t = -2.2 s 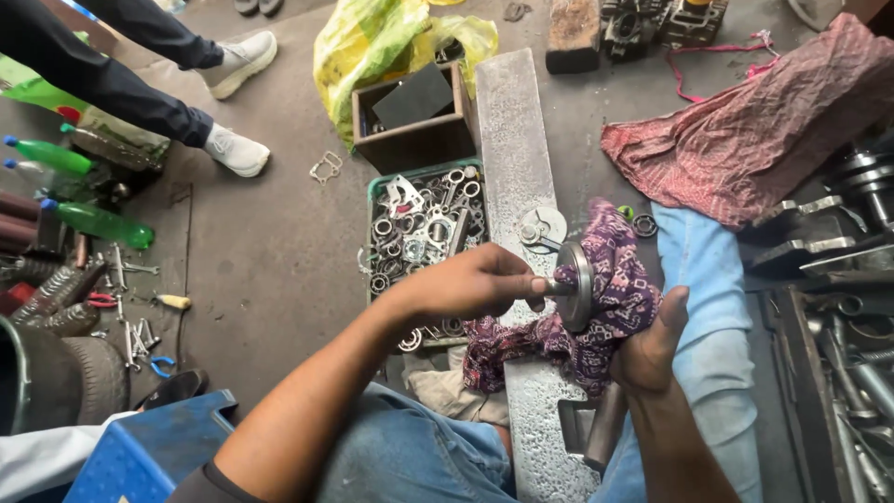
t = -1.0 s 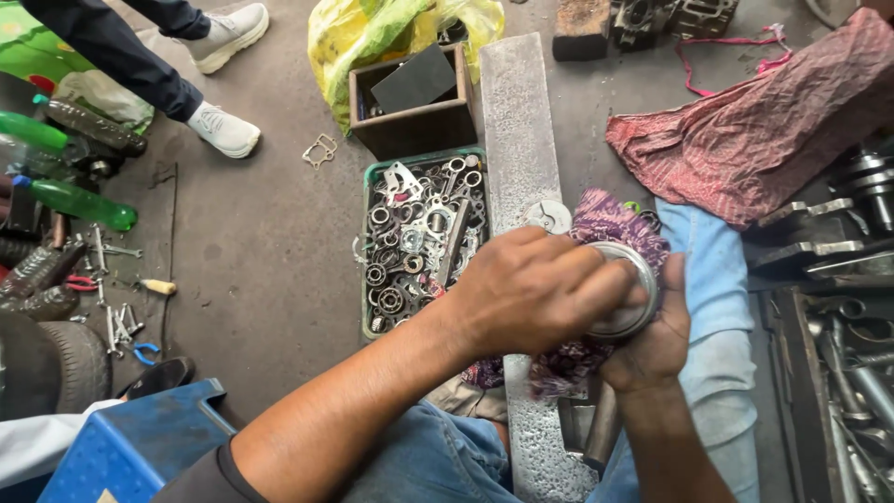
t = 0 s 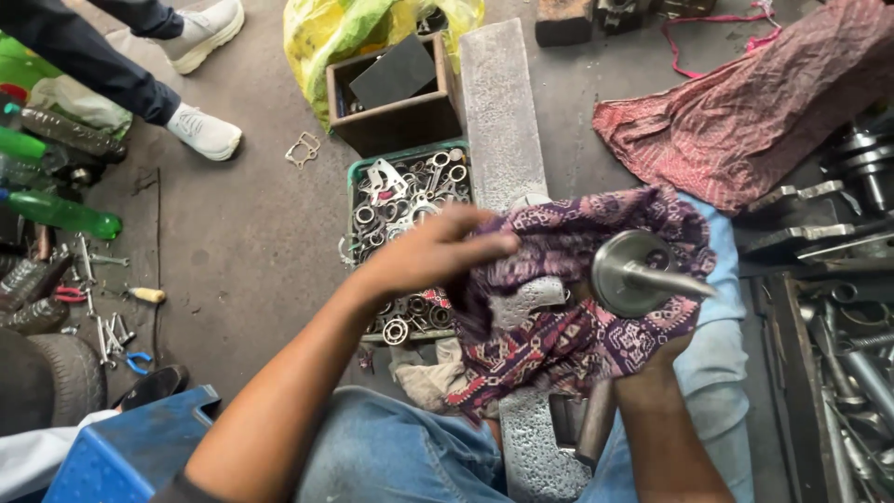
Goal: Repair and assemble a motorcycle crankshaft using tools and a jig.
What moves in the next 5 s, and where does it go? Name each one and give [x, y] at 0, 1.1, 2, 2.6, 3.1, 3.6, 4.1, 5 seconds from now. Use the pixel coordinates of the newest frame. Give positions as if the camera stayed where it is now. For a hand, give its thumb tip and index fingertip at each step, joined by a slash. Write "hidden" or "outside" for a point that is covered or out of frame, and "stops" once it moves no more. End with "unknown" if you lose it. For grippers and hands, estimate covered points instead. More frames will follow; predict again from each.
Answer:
steel crankshaft half with long shaft: [633, 274] [647, 281] [611, 299] [601, 248] [606, 259] [574, 276] [481, 314] [657, 359]
purple patterned cloth: [573, 293] [608, 284] [583, 299] [536, 271] [540, 281] [528, 256] [360, 187] [358, 312]
crankshaft half with connecting rod: [518, 214] [518, 214] [518, 214] [518, 214] [518, 214] [518, 214] [518, 214] [547, 241]
left hand: [512, 252]/[509, 257] [580, 384]/[662, 314] [563, 298]/[570, 260] [438, 224]/[451, 201] [545, 291]/[584, 227] [495, 245]/[520, 220] [337, 153]/[338, 139] [544, 267]/[539, 203]
right hand: [668, 268]/[624, 235] [708, 307]/[671, 263] [650, 251]/[607, 242] [622, 256]/[600, 240] [613, 266]/[586, 244] [602, 263]/[572, 245] [511, 294]/[486, 289] [675, 332]/[636, 322]

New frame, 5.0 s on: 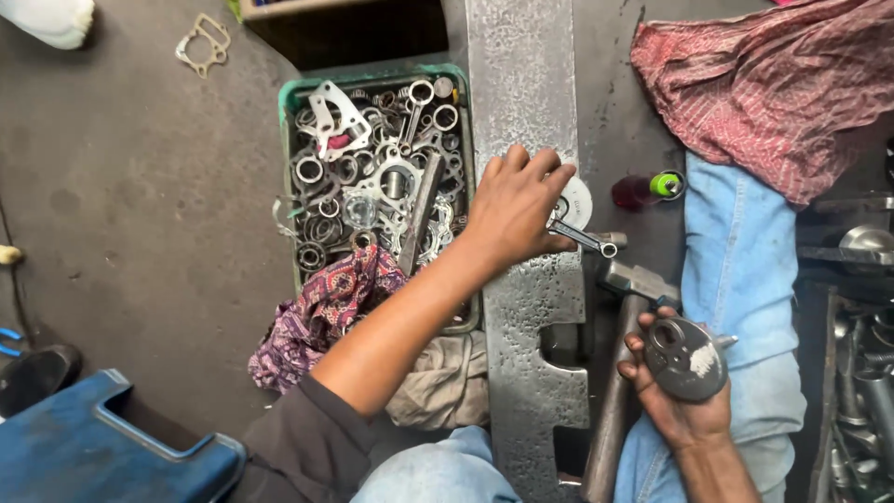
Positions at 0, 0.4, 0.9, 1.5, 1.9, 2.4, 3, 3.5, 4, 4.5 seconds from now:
steel crankshaft half with long shaft: [684, 358] [665, 363] [665, 366] [668, 367] [670, 369] [666, 338] [673, 329] [683, 326] [679, 328] [654, 335]
left hand: [568, 251]/[571, 167] [555, 251]/[572, 176] [573, 216]/[551, 193] [555, 276]/[540, 205] [542, 249]/[546, 178] [465, 239]/[543, 249] [633, 424]/[654, 306] [627, 433]/[658, 311] [631, 436]/[667, 318] [625, 411]/[638, 307]
right hand: [707, 328]/[665, 314] [684, 335]/[657, 325] [681, 337]/[658, 326] [684, 342]/[663, 328] [688, 344]/[665, 328] [747, 331]/[651, 293] [743, 321]/[638, 267] [776, 331]/[653, 266] [772, 338]/[651, 269] [676, 360]/[644, 280]

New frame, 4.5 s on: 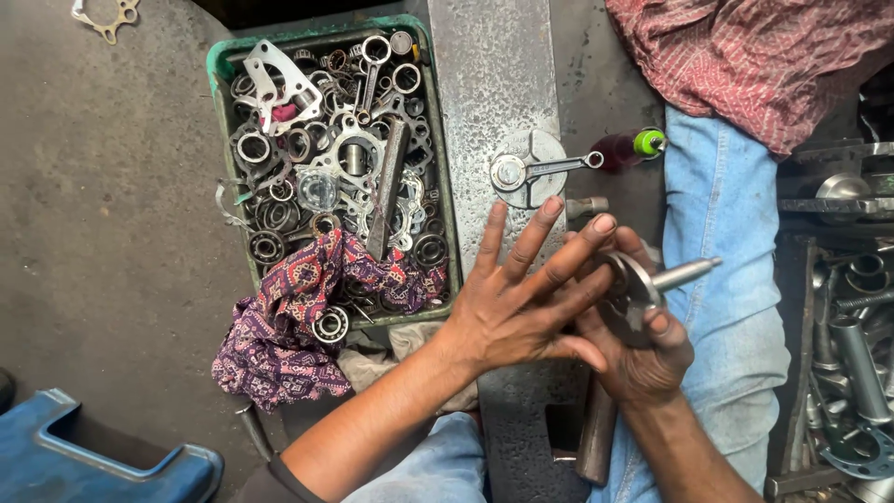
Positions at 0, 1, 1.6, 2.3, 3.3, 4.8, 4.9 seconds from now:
steel crankshaft half with long shaft: [633, 292] [647, 305] [706, 295] [727, 284] [704, 275] [709, 270] [696, 270]
red oil bottle with green cap: [627, 149] [627, 149] [627, 149] [683, 66] [457, 151] [466, 153] [495, 134]
left hand: [605, 371]/[615, 263] [600, 350]/[621, 276] [682, 103]/[686, 102] [681, 118]/outside [464, 148]/[471, 121] [476, 182]/[489, 112] [530, 166]/[535, 100]
right hand: [657, 318]/[621, 233] [703, 308]/[635, 247] [733, 301]/[702, 243] [757, 291]/[723, 234] [719, 279]/[696, 227] [728, 278]/[697, 223] [713, 278]/[681, 226]

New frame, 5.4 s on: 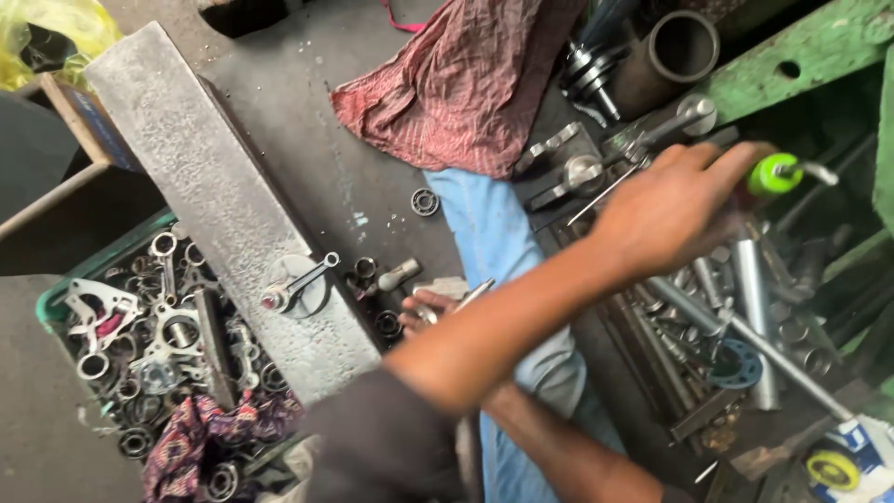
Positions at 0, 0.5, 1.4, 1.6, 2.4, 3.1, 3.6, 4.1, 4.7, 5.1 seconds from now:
steel crankshaft half with long shaft: [436, 319] [420, 343] [440, 329] [440, 331] [440, 341] [376, 348] [338, 359] [352, 359] [316, 423] [320, 396]
red oil bottle with green cap: [747, 189] [735, 112] hidden hidden hidden hidden hidden hidden hidden hidden
left hand: [743, 224]/[766, 155] [728, 147]/[743, 85] [727, 242]/[706, 166] [565, 273]/[579, 247] [312, 360]/[262, 303] [311, 401]/[263, 336] [345, 466]/[330, 354] [337, 463]/[316, 353] [155, 425]/[293, 366] outside/[287, 410]
right hand: [451, 308]/[422, 296] [453, 316]/[433, 293] [435, 341]/[418, 308] [470, 309]/[449, 291] [450, 334]/[420, 305] [391, 330]/[353, 314] [366, 342]/[311, 328] [382, 346]/[332, 330] [326, 440]/[282, 402] [319, 448]/[316, 329]

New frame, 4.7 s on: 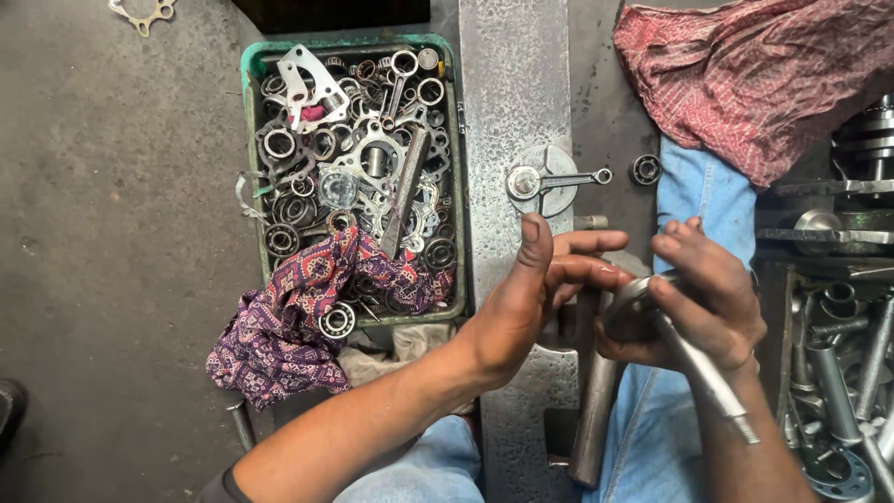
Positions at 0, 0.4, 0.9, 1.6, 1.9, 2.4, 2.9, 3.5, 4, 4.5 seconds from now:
steel crankshaft half with long shaft: [645, 310] [670, 289] [659, 292] [615, 313] [650, 301] [637, 295] [622, 320] [607, 304] [672, 253] [539, 182]
purple patterned cloth: [304, 307] [304, 307] [304, 307] [304, 307] [304, 307] [304, 307] [304, 307] [304, 307] [301, 309] [296, 364]
left hand: [525, 227]/[621, 246] [608, 349]/[649, 284] [592, 331]/[644, 259] [523, 224]/[596, 256] [536, 227]/[531, 185] [587, 360]/[630, 271] [530, 239]/[600, 250] [509, 235]/[567, 265] [320, 313]/[263, 287] [230, 379]/[243, 394]
right hand: [595, 329]/[669, 275] [682, 335]/[671, 224] [720, 288]/[641, 246] [576, 328]/[634, 266] [616, 328]/[654, 250] [690, 285]/[623, 257] [594, 339]/[641, 257] [567, 329]/[613, 252] [758, 260]/[663, 208] [532, 215]/[525, 136]

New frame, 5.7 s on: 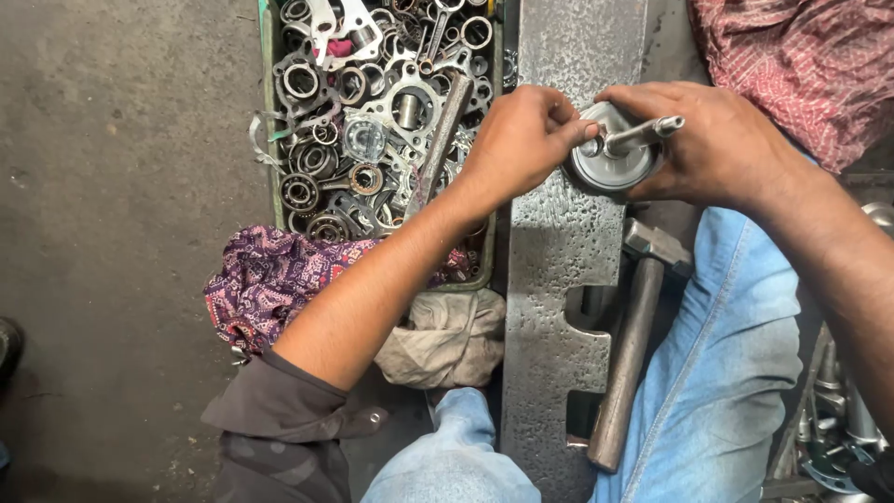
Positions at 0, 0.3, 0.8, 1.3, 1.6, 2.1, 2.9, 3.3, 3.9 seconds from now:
small hammer with dark handle: hidden hidden hidden hidden hidden hidden [652, 232] [617, 285] [590, 155]
left hand: [596, 132]/[572, 130] [595, 131]/[571, 129] [593, 131]/[570, 128] [589, 131]/[565, 130] [591, 129]/[567, 128] [578, 131]/[556, 121] [389, 306]/[365, 285] [584, 346]/[602, 290] [580, 226]/[570, 150]
right hand: [619, 201]/[605, 93] [626, 192]/[603, 89] [617, 198]/[605, 91] [609, 199]/[597, 94] [610, 196]/[606, 94] [625, 204]/[660, 95] [651, 253]/[669, 231] [657, 329]/[665, 306] [599, 194]/[626, 98]

